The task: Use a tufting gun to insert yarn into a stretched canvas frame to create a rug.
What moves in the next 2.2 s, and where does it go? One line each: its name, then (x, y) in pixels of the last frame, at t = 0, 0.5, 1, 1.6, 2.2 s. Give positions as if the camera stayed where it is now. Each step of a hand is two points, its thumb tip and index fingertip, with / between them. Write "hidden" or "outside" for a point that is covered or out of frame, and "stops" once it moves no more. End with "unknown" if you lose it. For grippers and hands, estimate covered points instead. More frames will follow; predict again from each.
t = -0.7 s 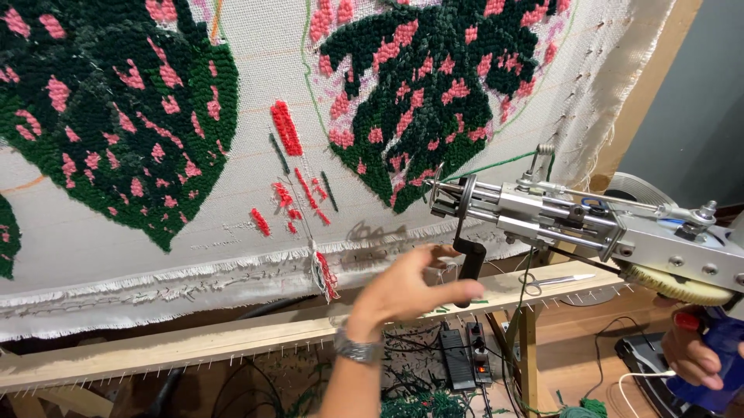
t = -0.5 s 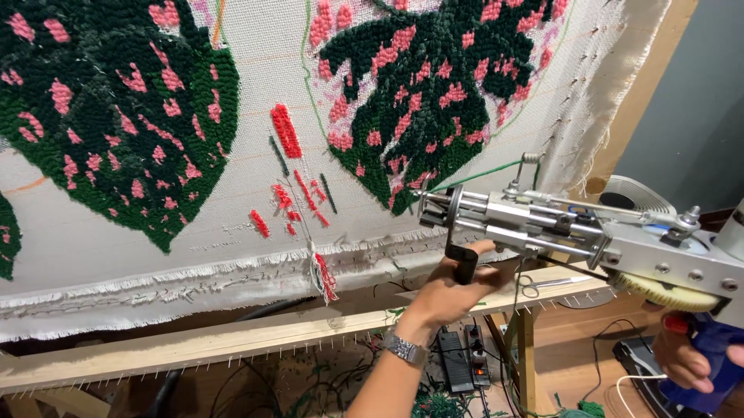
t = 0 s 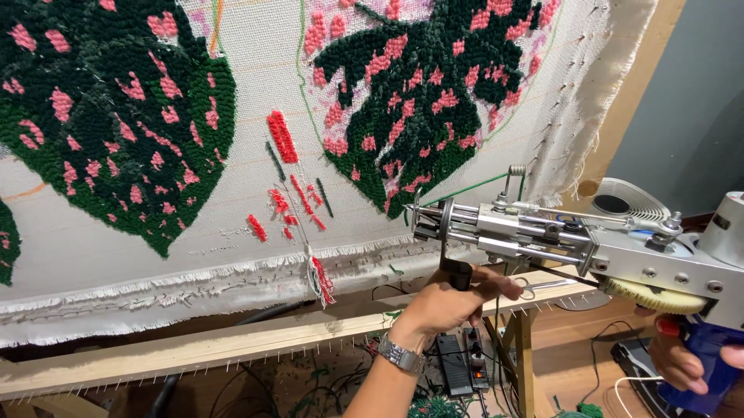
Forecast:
silver tufting gun with blue handle: (599, 253) (590, 245) (586, 246) (582, 245) (569, 238)
left hand: (504, 282)/(519, 288) (497, 271)/(510, 263) (487, 268)/(500, 260) (489, 280)/(496, 281) (472, 260)/(488, 257)
right hand: (713, 333)/(652, 333) (683, 326)/(630, 312) (679, 336)/(620, 314) (693, 331)/(629, 310) (678, 336)/(656, 332)

